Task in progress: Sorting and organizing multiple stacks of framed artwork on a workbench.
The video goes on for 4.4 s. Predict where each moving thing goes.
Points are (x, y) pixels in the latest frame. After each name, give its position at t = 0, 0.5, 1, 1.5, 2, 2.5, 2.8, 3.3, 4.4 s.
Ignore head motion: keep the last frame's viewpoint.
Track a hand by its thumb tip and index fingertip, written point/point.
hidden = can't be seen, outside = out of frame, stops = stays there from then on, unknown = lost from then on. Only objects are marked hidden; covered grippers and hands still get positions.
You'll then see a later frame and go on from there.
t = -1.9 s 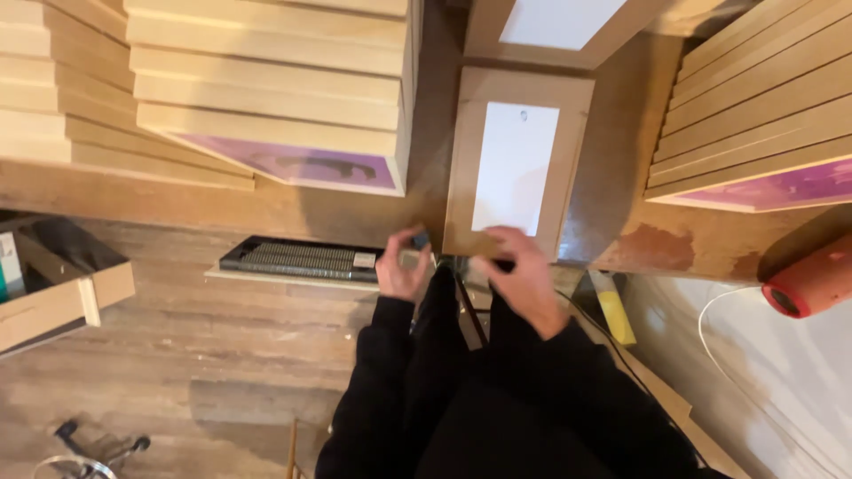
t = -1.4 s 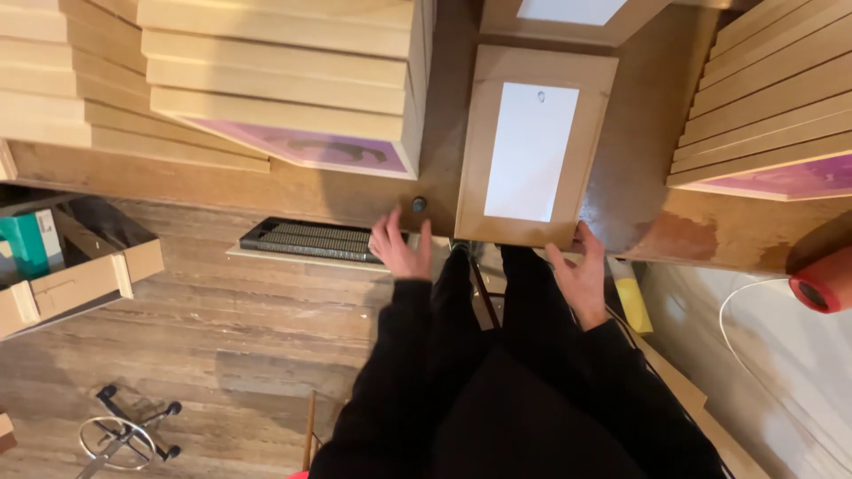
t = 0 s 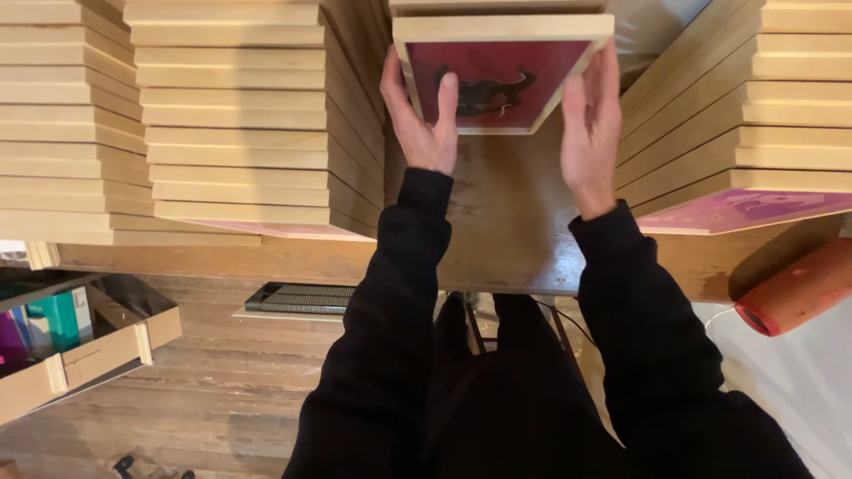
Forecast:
wooden frame with red and black artwork: (493, 77) (478, 72) (585, 284) (721, 266) (727, 234) (719, 229) (718, 229) (747, 230) (747, 230)
wooden frame with brown backing and white label: (499, 7) outside (625, 263) (763, 246) (767, 203) (755, 190) (753, 189) (764, 186) (764, 186)
wooden frame with purple heart-hands artwork: hidden hidden (556, 28) (556, 28) (556, 28) (556, 28) (556, 28) (556, 28) (489, 175)
left hand: (450, 79)/(393, 46) (418, 78)/(394, 54) (580, 278)/(547, 228) (740, 308)/(696, 243) (766, 269)/(711, 209) (775, 262)/(720, 200) (765, 264)/(727, 203) (557, 141)/(506, 109) (425, 250)/(424, 233)
right hand: (575, 82)/(609, 34) (550, 78)/(583, 39) (658, 318)/(701, 278) (825, 309)/outside outside outside outside (720, 267)/(731, 226) (564, 255)/(566, 231)

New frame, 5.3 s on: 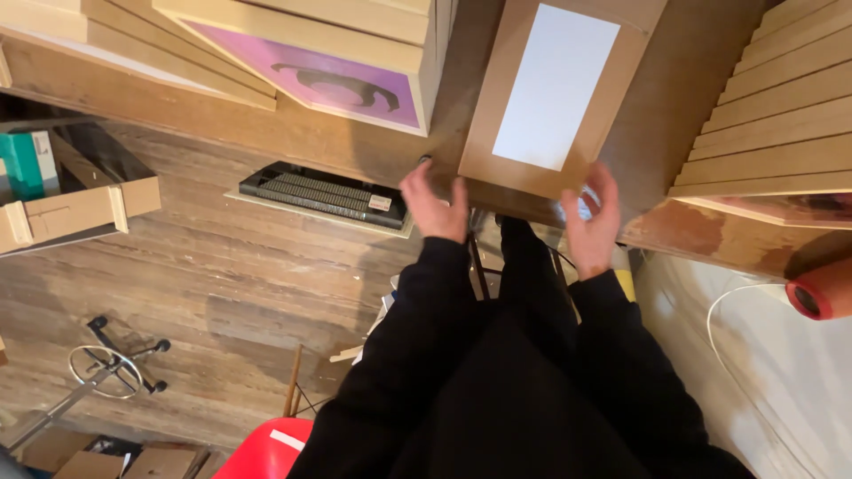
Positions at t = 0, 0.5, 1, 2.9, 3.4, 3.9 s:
small dark teal stamp: (425, 161) (468, 193) (537, 135) hidden hidden outside
small black stamp cap: hidden (456, 212) (452, 178) hidden hidden hidden
left hand: (463, 177)/(429, 155) (469, 201)/(465, 174) (460, 191)/(447, 168) unknown
right hand: (565, 191)/(592, 164) (466, 198)/(472, 171) (533, 137)/(537, 118) unknown

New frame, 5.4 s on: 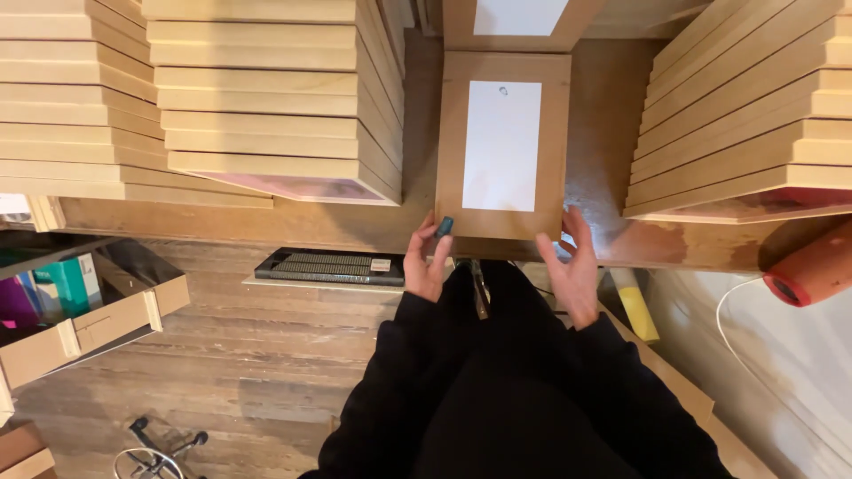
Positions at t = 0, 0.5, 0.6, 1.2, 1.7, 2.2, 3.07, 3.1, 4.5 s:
small dark teal stamp: (443, 228) (451, 68) outside outside (575, 128) (602, 227) stops
wooden frame with purple heart-hands artwork: (503, 146) (552, 58) (553, 15) outside (520, 47) stops
wooden frame with purple and black artwork: (286, 182) (286, 182) (286, 182) (286, 182) (286, 182) (286, 182) (315, 177) (307, 178) (335, 194)
left hand: (448, 239)/(440, 228) (444, 95)/(442, 81) (448, 35)/(445, 22) outside (556, 155)/(552, 127) (504, 268)/(497, 240) (249, 176)/(222, 139) (247, 176)/(223, 139) (224, 191)/(240, 146)
right hand: (542, 237)/(576, 207) (652, 92)/(671, 46) (658, 30)/outside outside (566, 152)/(569, 128) (590, 229)/(605, 217) (388, 215)/(412, 164) (378, 216)/(405, 164) (425, 211)/(429, 183)

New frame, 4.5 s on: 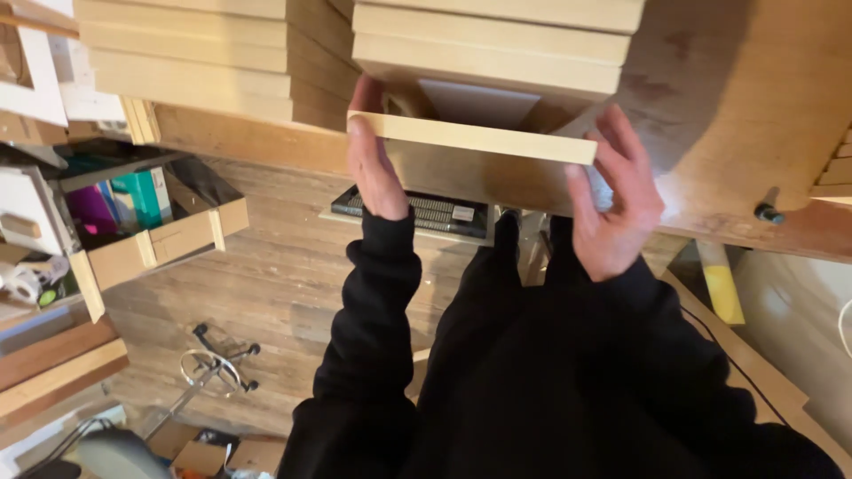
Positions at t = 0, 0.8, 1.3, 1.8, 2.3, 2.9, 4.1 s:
wooden frame with purple and black artwork: (473, 140) (456, 167) (441, 193) (771, 149) outside outside outside
wooden frame with brown backing and white label: (482, 90) (457, 143) (442, 170) (767, 117) outside outside hidden
left hand: (349, 128)/(358, 80) (374, 160)/(375, 131) (379, 154)/(392, 136) (564, 144)/(566, 104) (597, 13)/outside outside (419, 51)/(343, 32)
right hand: (572, 167)/(586, 134) (550, 182)/(563, 149) (537, 188)/(546, 150) (781, 165)/(803, 130) (829, 3)/outside outside (580, 112)/(605, 51)

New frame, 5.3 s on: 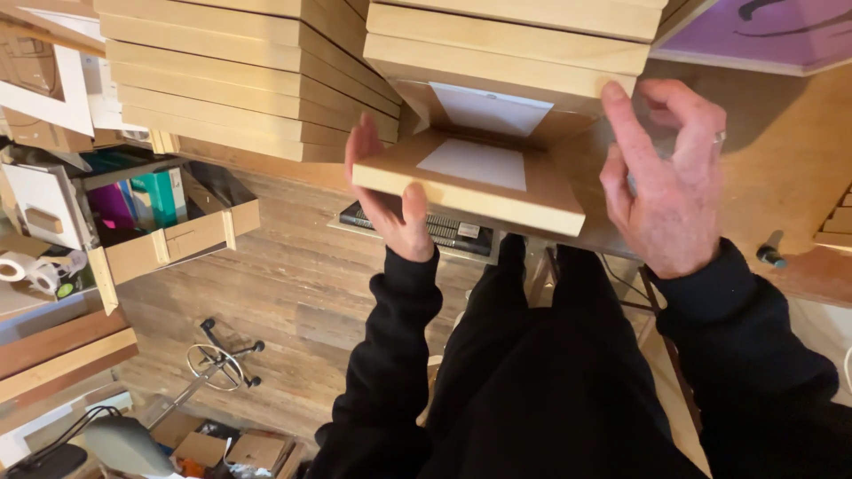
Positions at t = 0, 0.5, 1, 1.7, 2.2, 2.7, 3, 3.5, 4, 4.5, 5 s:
wooden frame with dark violet swirl artwork: (469, 180) (449, 194) (424, 207) (744, 84) (750, 58) (772, 52) (780, 38) stops
wooden frame with brown backing and white label: (493, 101) (453, 165) (428, 178) (829, 2) outside hidden hidden hidden hidden hidden hidden
wooden frame with dark gray artwork: hidden (469, 94) (469, 94) (469, 94) (469, 94) (469, 94) (469, 94) (468, 80) (458, 131) (458, 159) (440, 181)
wooden frame with lavender artwork and white label: hidden (475, 26) (475, 26) (475, 26) (475, 26) (475, 26) (475, 26) (475, 26) (484, 11) (467, 104) (448, 143)
left hand: (416, 184)/(352, 130) (387, 181)/(351, 132) (367, 192)/(370, 180) (614, 87)/(623, 43) (621, 63)/(628, 28) (626, 73)/(625, 26) (552, 148)/(515, 107) (420, 60)/(346, 33) (407, 165)/(342, 126) (417, 151)/(348, 112) (370, 171)/(376, 143)
right hand: (621, 151)/(614, 91) (542, 233)/(566, 171) (538, 222)/(550, 182) (815, 125)/(825, 107) (826, 98)/(836, 70) (817, 95)/(822, 71) (759, 135)/(763, 115) (625, 103)/(629, 77) (611, 55)/outside (590, 177)/(582, 140) (554, 188)/(564, 141)

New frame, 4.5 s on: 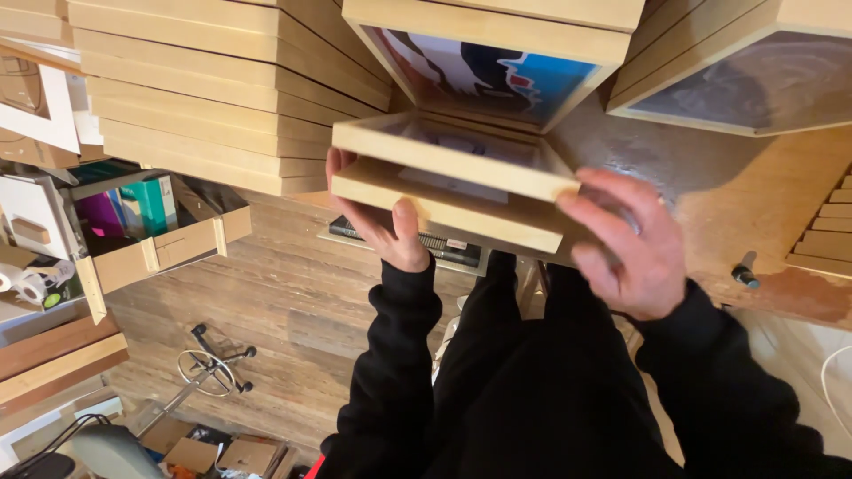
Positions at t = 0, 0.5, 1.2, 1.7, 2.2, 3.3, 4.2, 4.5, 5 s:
wooden frame with dark gray artwork: (446, 206) (429, 214) (641, 233) (740, 165) (751, 157) (772, 159) stops
wooden frame with lavender artwork and white label: (455, 153) (437, 175) (649, 201) (777, 103) (779, 85) (827, 76) hidden hidden hidden
wooden frame with blue, red and white artwork: (479, 69) (479, 69) (479, 69) (479, 69) (479, 69) (479, 69) (479, 69) (487, 125) (476, 139)
left hand: (404, 201)/(334, 154) (358, 199)/(364, 169) (502, 212)/(501, 178) (607, 157)/(605, 120) (612, 147)/(609, 113) (571, 203)/(570, 167) (409, 265)/(417, 252) (386, 136)/(344, 87) (378, 122)/(366, 76)
right hand: (580, 224)/(572, 192) (544, 224)/(555, 180) (701, 267)/(713, 253) (810, 204)/(829, 180) (814, 192)/(837, 162) (737, 240)/(773, 211) (548, 243)/(551, 232) (541, 202)/(614, 154) (580, 197)/(607, 166)

